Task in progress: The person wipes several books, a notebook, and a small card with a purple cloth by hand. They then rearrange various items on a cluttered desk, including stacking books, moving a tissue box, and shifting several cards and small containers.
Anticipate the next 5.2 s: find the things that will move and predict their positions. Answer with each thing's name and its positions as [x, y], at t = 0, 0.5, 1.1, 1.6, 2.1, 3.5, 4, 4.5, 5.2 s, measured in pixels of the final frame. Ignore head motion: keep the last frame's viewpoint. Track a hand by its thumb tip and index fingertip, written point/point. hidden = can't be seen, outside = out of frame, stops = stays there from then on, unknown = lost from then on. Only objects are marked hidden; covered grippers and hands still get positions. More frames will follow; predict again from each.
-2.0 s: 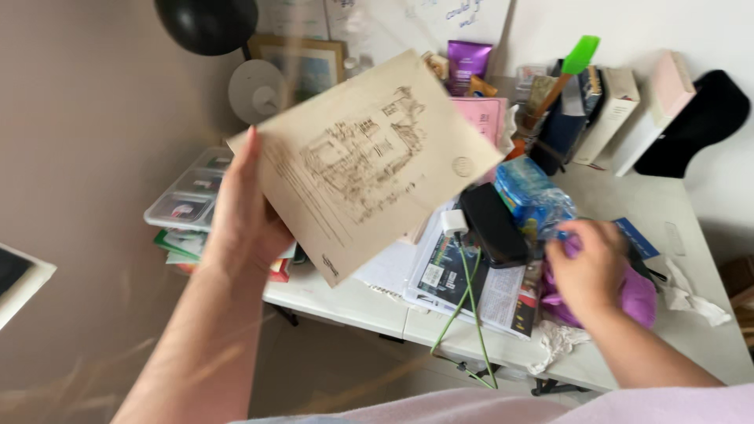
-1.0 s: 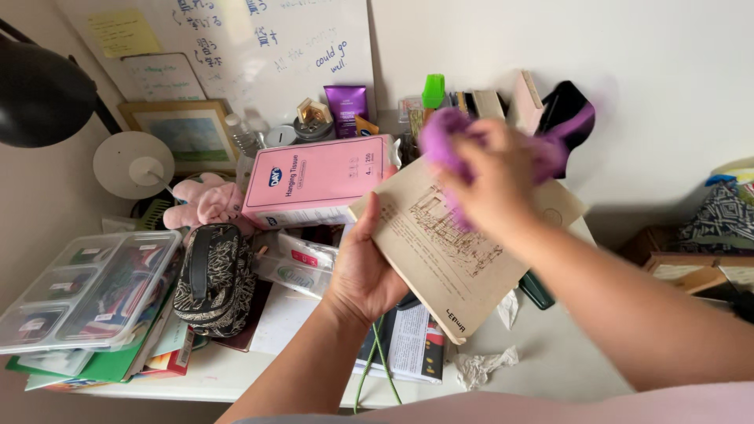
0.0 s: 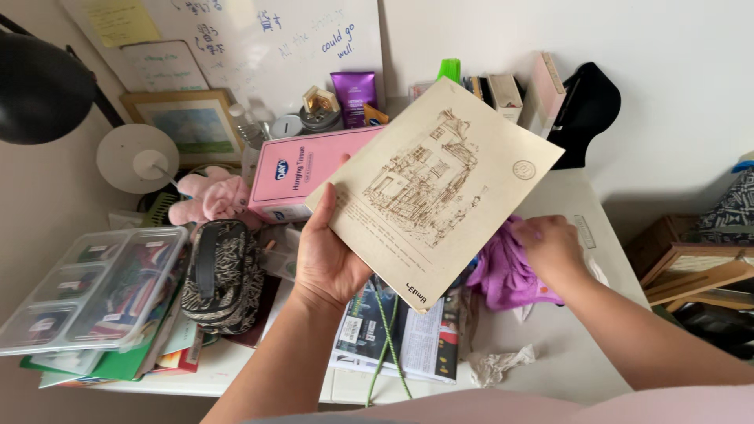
beige book with house sketch: [434, 188] [708, 161] [655, 74] [583, 92] [563, 97] [566, 106] stops
purple cloth: [509, 271] [508, 290] stops
left hand: [328, 180]/[355, 151] [622, 264]/[743, 181] [594, 180]/[621, 116] [601, 158]/[561, 111] [580, 162]/[556, 129] [408, 168]/[392, 131] [380, 146]/[377, 139] [407, 150]/[402, 129] [408, 151]/[401, 120]
right hand: [515, 223]/[522, 224] outside/[693, 99] [654, 104]/[656, 93] [590, 138]/[591, 114] [612, 105]/[601, 103] [427, 185]/[426, 180] [429, 193]/[423, 196] [434, 193]/[434, 196] [430, 188]/[429, 192]

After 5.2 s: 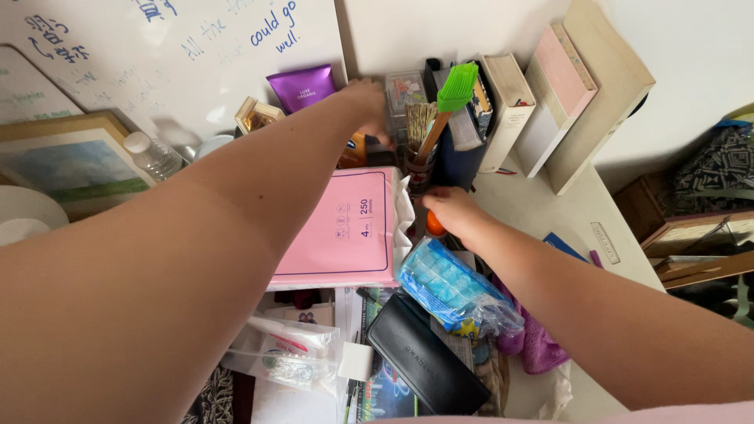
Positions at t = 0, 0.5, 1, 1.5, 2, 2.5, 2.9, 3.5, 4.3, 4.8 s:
black expandable book stand: [639, 106] [639, 106] [639, 106] [639, 106] [639, 106] [639, 106] [639, 106] [639, 106] [639, 106] [611, 87]
glass jar with green brush and toothbrush: [419, 159] [419, 159] [419, 159] [419, 159] [419, 159] [419, 159] [409, 160] [413, 191] [454, 209] [452, 202]
small clear box of colorful clips: [405, 94] [405, 94] [405, 94] [405, 94] [405, 94] [405, 94] [407, 95] [406, 123] [422, 156] [428, 137]
small frosted plastic container: hidden [384, 133] [382, 137] [381, 133] [379, 156] stops
left hand: [390, 154]/[373, 108] [375, 104]/[376, 105] [388, 108]/[382, 111] [391, 103]/[383, 110] [395, 120]/[388, 127] [386, 106]/[388, 117] [387, 110]/[386, 122] [392, 117]/[396, 129] [406, 128]/[404, 143] [422, 69]/[415, 76]
right hand: [423, 199]/[419, 201] [410, 185]/[408, 177] [408, 188]/[404, 182] [414, 197]/[410, 193] [422, 208]/[429, 196] [403, 199]/[398, 184] [405, 191]/[417, 183] [478, 195]/[473, 192] [468, 182]/[457, 183] [597, 154]/[587, 159]

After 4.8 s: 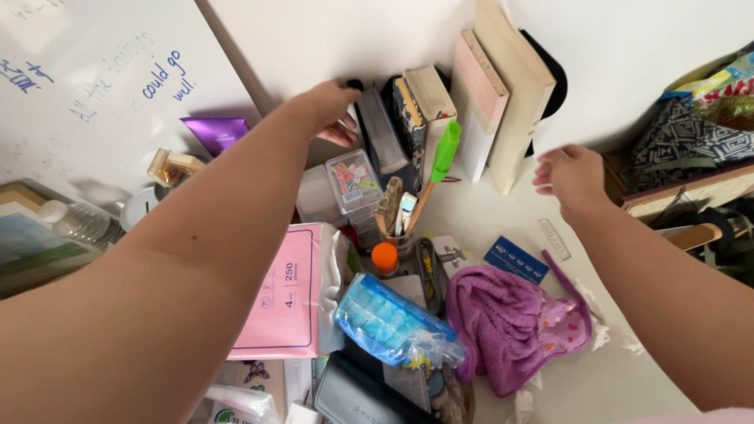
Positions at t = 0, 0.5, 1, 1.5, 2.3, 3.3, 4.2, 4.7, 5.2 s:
black expandable book stand: [549, 88] [537, 82] [534, 74] [478, 93] [469, 98] [466, 98] [475, 104] [477, 105] [462, 105]
pink and white book: [478, 100] [478, 100] [478, 100] [478, 100] [478, 100] [478, 100] [425, 114] [421, 111] [404, 106]
thick cream book: [434, 112] [434, 112] [434, 112] [434, 112] [434, 112] [434, 112] [403, 132] [400, 128] [386, 133]
left hand: [355, 93]/[352, 99] [358, 113]/[358, 121] [349, 111]/[350, 123] [326, 127]/[327, 138] [293, 131]/[292, 142] [294, 122]/[291, 128] [309, 147]/[301, 135] [303, 144]/[298, 117] [320, 260]/[311, 232]
right hand: [550, 155]/[542, 161] [487, 150]/[481, 138] [475, 135]/[468, 125] [468, 128]/[461, 118] [476, 131]/[469, 119] [539, 78]/[544, 89] [434, 167]/[438, 142] [411, 186]/[405, 138] [503, 211]/[499, 209]

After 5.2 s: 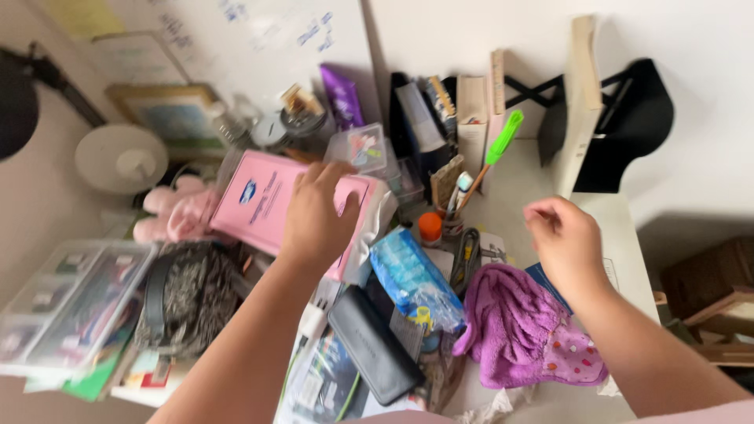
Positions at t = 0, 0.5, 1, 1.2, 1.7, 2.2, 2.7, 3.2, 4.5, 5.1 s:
clear compartment box with ribbons: [73, 304] [73, 304] [73, 304] [73, 304] [71, 310] [10, 282] [265, 269] [279, 310] [216, 344] [216, 344]
green Starbucks notebook: [100, 375] [100, 375] [100, 375] [100, 375] [100, 375] [100, 375] [41, 356] [59, 348] outside [224, 417]
left hand: [353, 195]/[353, 172] [92, 293]/[68, 284] outside outside outside outside [51, 376]/[5, 377] [45, 363]/outside outside outside/[166, 416]
right hand: [531, 219]/[529, 217] [327, 324]/[350, 335] [153, 398]/[164, 403] outside [87, 361]/[96, 359] [45, 345]/[53, 341] [336, 310]/[337, 317] [337, 369]/[341, 378] [249, 379]/[286, 386] outside/[180, 414]

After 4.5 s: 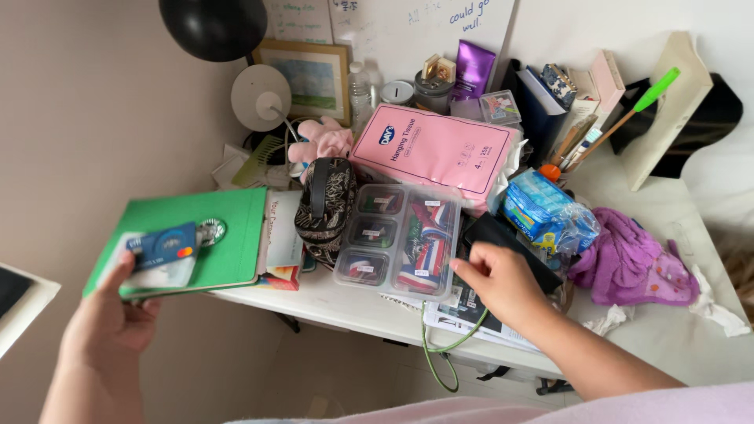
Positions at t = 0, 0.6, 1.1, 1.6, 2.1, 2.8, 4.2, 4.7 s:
purple cloth: [630, 261] [630, 261] [630, 261] [630, 261] [633, 268] [659, 220] [619, 303] [619, 303]
green Starbucks notebook: [183, 241] [445, 277] [436, 317] [392, 326] [545, 290] [627, 287] [683, 167] [619, 145]
blue card with clear sleeve: [160, 250] [442, 290] [422, 216] [419, 226] stops
left hand: [129, 255]/[135, 251] [406, 279]/[388, 277] [353, 305]/[374, 310] [351, 373]/[354, 346] [497, 291]/[514, 292] [578, 271]/[589, 272] [651, 265]/[681, 210] [624, 247]/[646, 199]
right hand: [450, 264]/[478, 275] [438, 328]/[432, 259] [426, 246]/[411, 209] [554, 235]/[558, 225] [663, 289]/[675, 274] [665, 221]/[668, 208] [678, 182]/[683, 186] [610, 170]/[622, 154]

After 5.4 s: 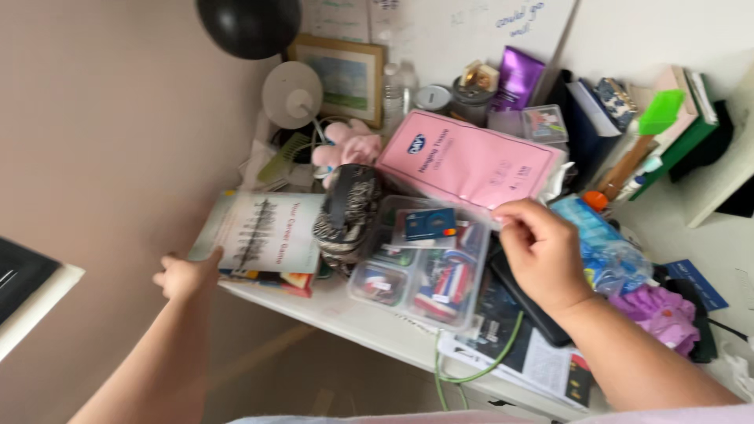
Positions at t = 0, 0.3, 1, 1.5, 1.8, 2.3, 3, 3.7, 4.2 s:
pale Your Career Game book: [262, 231] [262, 239] [254, 250] [158, 250] [91, 241] [395, 121] [662, 198] [674, 188] [665, 189]
Easy Pronunciation boxed book: [273, 279] [273, 279] [279, 289] [244, 257] [175, 221] [513, 114] [746, 205] [730, 185] [706, 182]
left hand: [221, 253]/[175, 255] [204, 258]/[182, 251] [194, 283]/[181, 279] [187, 291]/[190, 291] [220, 265]/[237, 269] [526, 268]/[531, 233] outside/[709, 129] outside/[734, 93] [713, 163]/[695, 110]
right hand: [510, 219]/[504, 211] [431, 250]/[424, 247] [314, 269]/[318, 286] [290, 274]/[287, 276] [268, 251]/[254, 255] [601, 206]/[549, 195] [736, 271]/[713, 252] [705, 237]/[682, 226] [674, 238]/[691, 213]

